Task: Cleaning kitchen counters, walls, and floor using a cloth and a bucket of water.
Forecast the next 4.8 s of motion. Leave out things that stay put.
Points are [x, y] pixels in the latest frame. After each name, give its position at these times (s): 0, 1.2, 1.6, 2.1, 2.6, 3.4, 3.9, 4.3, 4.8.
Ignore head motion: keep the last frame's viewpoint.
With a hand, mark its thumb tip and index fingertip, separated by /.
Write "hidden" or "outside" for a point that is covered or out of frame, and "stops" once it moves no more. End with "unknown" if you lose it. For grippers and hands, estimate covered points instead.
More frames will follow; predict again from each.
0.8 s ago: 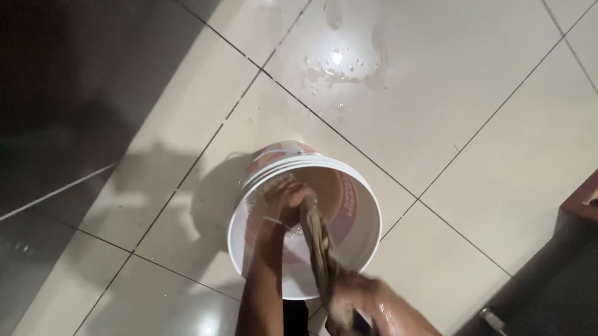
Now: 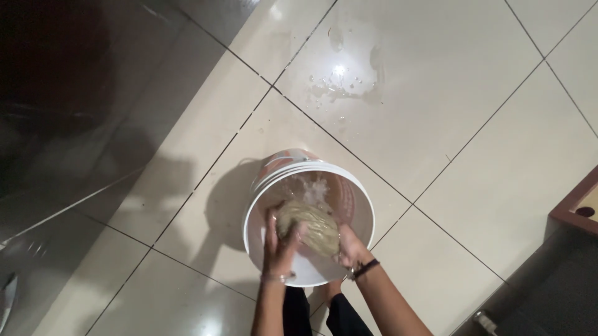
beige cleaning cloth: [309, 227] [330, 254] [319, 237] [313, 232] [346, 236] [389, 243] [483, 252] [554, 255] outside
left hand: [305, 233]/[289, 204] [319, 247]/[314, 219] [311, 226]/[316, 217] [307, 242]/[309, 229] [328, 248]/[315, 226] [339, 226]/[334, 212] [473, 251]/[488, 234] [451, 225]/[472, 209] [561, 133]/[557, 127]
right hand: [329, 218]/[313, 222] [323, 248]/[316, 253] [317, 255]/[318, 254] [319, 236]/[314, 219] [369, 250]/[362, 222] [435, 256]/[447, 231] [529, 280]/[529, 268] outside outside

